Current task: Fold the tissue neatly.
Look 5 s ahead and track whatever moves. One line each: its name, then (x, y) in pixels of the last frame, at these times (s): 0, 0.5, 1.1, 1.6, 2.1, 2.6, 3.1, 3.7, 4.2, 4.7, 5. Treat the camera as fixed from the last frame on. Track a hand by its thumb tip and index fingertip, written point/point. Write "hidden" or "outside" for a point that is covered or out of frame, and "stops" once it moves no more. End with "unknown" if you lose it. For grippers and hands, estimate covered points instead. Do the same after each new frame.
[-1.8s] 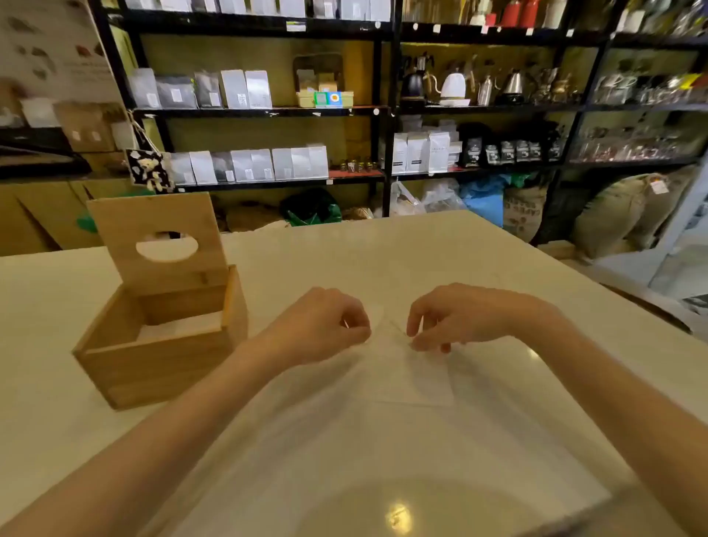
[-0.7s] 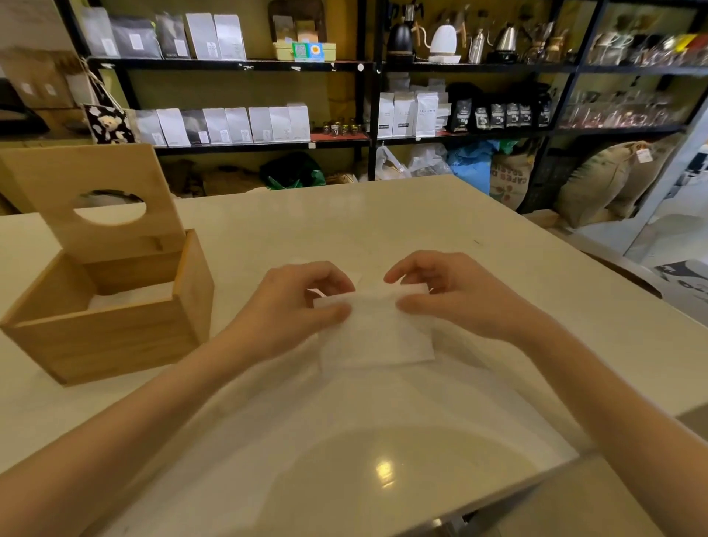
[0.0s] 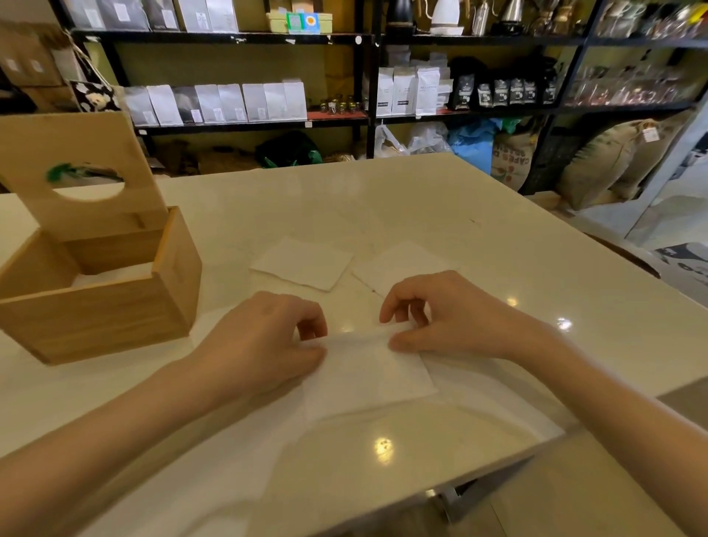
white folded tissue: (396, 267) (396, 267) (405, 270) (374, 228) (368, 358) (362, 365) (352, 368) (352, 368) (352, 368) (352, 368) hidden
white folded tissue: (210, 327) (210, 327) (210, 327) (210, 327) (210, 327) (210, 327) (210, 327) (251, 330) (248, 283) (345, 309) (365, 357)
left hand: (330, 345)/(331, 337) (379, 248)/(366, 237) (376, 252)/(376, 251) (344, 195)/(346, 190) (324, 334)/(329, 327) (321, 329)/(324, 331) (264, 287)/(268, 250) (238, 325)/(250, 296) (232, 271)/(246, 269) (305, 273)/(319, 279) (324, 326)/(332, 335)
right hand: (388, 342)/(378, 324) (411, 229)/(392, 222) (421, 251)/(417, 247) (417, 192)/(411, 185) (400, 319)/(390, 321) (392, 314)/(390, 321) (343, 265)/(333, 256) (264, 299)/(262, 294) (282, 245)/(272, 244) (385, 260)/(372, 263) (388, 310)/(385, 318)

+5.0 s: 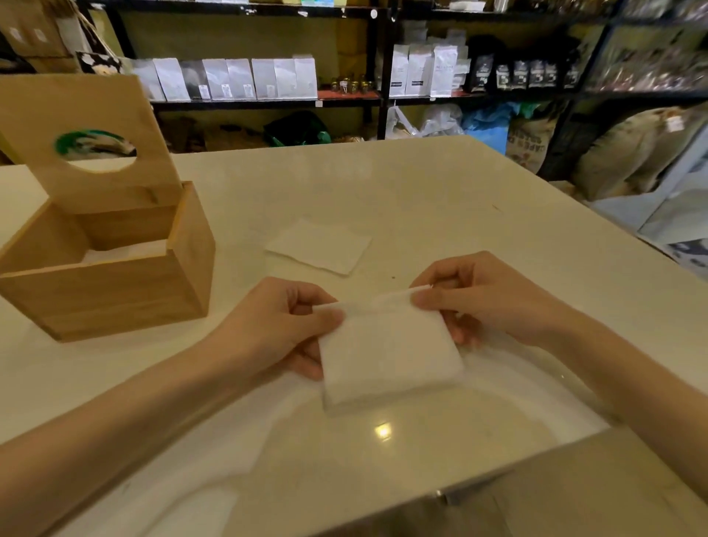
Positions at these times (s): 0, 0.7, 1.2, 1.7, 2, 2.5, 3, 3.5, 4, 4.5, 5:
white folded tissue: (319, 246) (319, 246) (338, 234) (338, 245) (341, 248) (383, 263) (381, 339) (385, 346) (386, 352) (338, 289) (80, 127)
left hand: (344, 313)/(352, 323) (303, 202)/(312, 192) (306, 219)/(315, 215) (311, 230)/(311, 232) (310, 230)/(312, 231) (331, 259)/(338, 239) (330, 327)/(333, 307) (344, 317)/(342, 277) (358, 338)/(347, 316) (303, 271)/(311, 246) (89, 150)/(83, 140)
right hand: (411, 299)/(408, 308) (362, 220)/(355, 207) (357, 227)/(353, 227) (363, 229)/(355, 230) (363, 231)/(354, 231) (414, 225)/(415, 220) (410, 302)/(409, 304) (414, 303)/(391, 271) (409, 323)/(403, 312) (371, 263)/(353, 249) (188, 124)/(200, 130)

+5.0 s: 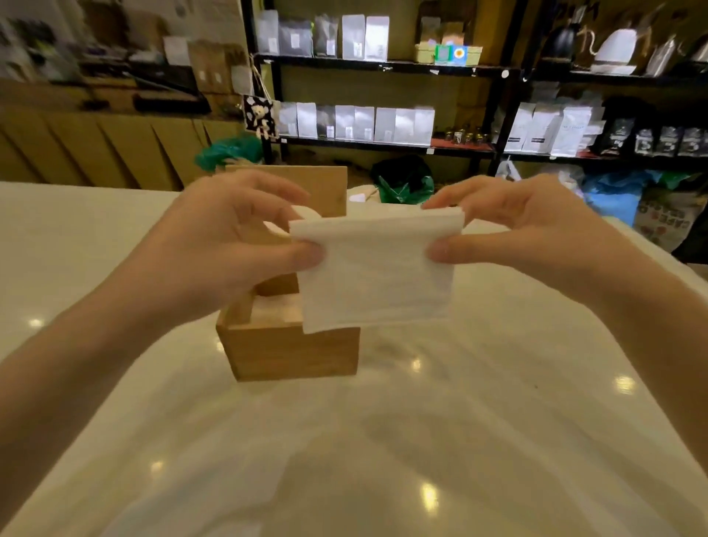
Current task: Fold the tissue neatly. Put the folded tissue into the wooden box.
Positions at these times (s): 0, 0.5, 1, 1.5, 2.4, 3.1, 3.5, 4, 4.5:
white folded tissue: (376, 269) (295, 283) (298, 305) (299, 310) (293, 305) (285, 296) stops
left hand: (330, 250)/(330, 244) (260, 268)/(248, 272) (259, 282)/(257, 290) (267, 283)/(262, 291) (285, 238)/(272, 299) (271, 272)/(282, 326) (272, 261)/(270, 301) (238, 202)/(263, 231) (242, 181)/(219, 66)
right hand: (433, 253)/(424, 247) (334, 264)/(335, 267) (339, 277)/(341, 290) (335, 276)/(343, 288) (308, 243)/(324, 300) (286, 264)/(316, 309) (306, 258)/(313, 311) (357, 178)/(314, 239) (291, 198)/(323, 104)

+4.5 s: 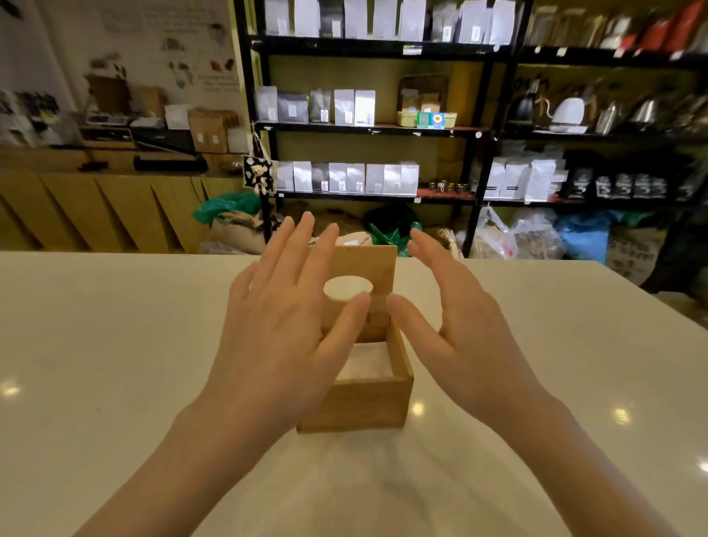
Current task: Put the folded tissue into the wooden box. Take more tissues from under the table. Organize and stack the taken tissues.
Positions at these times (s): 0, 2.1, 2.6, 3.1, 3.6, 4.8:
stack of white tissues: hidden hidden hidden outside outside (366, 496)
stack of white tissues: hidden hidden hidden outside outside (504, 498)

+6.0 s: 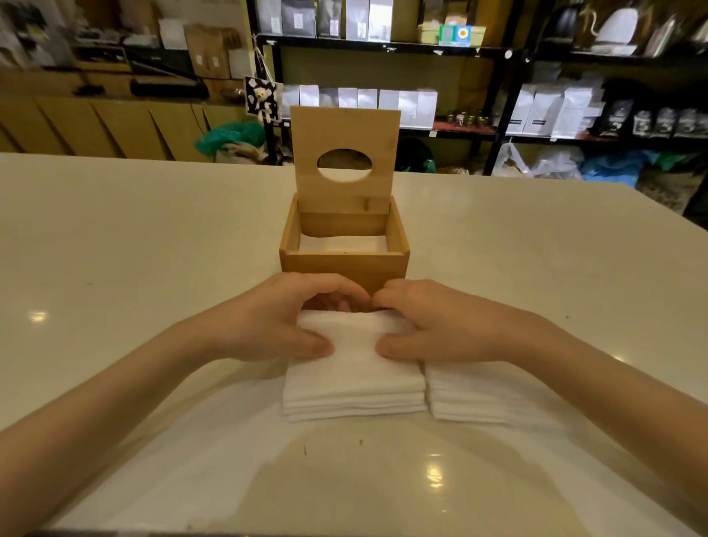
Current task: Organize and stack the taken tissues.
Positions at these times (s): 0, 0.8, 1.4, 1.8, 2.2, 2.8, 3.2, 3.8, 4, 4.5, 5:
stack of white tissues: (354, 363) (537, 247) (452, 162) (388, 130) (387, 215) (421, 294) (510, 311) (494, 354) (493, 353) (496, 362) (491, 364)
stack of white tissues: (487, 387) (487, 387) (487, 387) (487, 387) (487, 387) (487, 387) (487, 387) (487, 387) (487, 387) (487, 387) (550, 417)
left hand: (342, 346)/(380, 296) (494, 211)/(510, 205) (385, 109)/(382, 79) (316, 212)/(416, 304) (290, 187)/(390, 224) (408, 280)/(431, 270) (470, 285)/(492, 290) (446, 334)/(459, 324) (441, 289)/(450, 271) (499, 356)/(496, 292) (497, 384)/(487, 329)
right hand: (370, 342)/(362, 322) (617, 231)/(579, 201) (511, 155)/(501, 136) (445, 132)/(425, 121) (441, 194)/(423, 183) (469, 270)/(465, 238) (572, 292)/(548, 290) (532, 351)/(538, 348) (540, 336)/(545, 296) (517, 368)/(498, 289) (512, 380)/(507, 348)

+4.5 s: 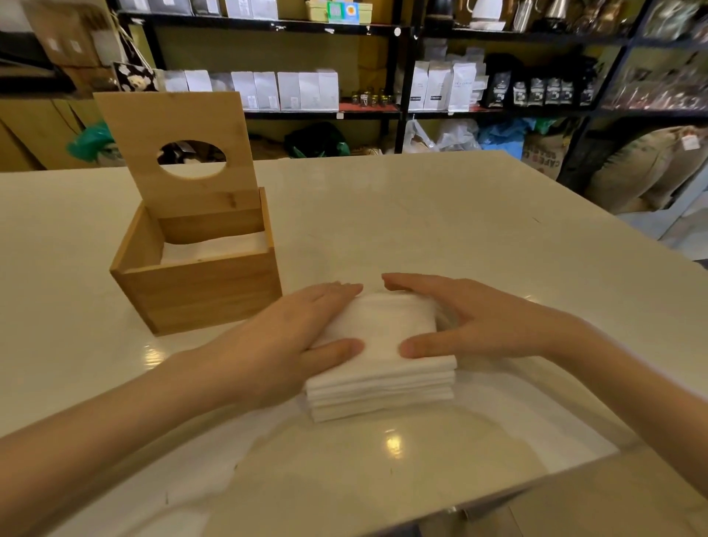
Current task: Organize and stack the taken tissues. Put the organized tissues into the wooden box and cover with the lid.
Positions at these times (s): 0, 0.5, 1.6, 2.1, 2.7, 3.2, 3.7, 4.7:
stack of white tissues: (379, 343) (377, 346) (261, 176) (190, 188) (202, 224) (214, 248) stops
stack of white tissues: (383, 402) (384, 407) hidden (180, 240) (195, 259) hidden hidden hidden
left hand: (371, 341)/(372, 273) (376, 368)/(371, 312) (193, 192)/(224, 159) (117, 174)/(145, 185) (162, 210)/(153, 210) (185, 238)/(168, 244) (185, 235)/(161, 225) (190, 262)/(182, 229)
right hand: (395, 347)/(376, 270) (390, 359)/(391, 327) (319, 189)/(292, 165) (227, 175)/(242, 194) (224, 208)/(234, 210) (234, 220)/(250, 239) (239, 221)/(257, 231) (241, 232)/(248, 229)

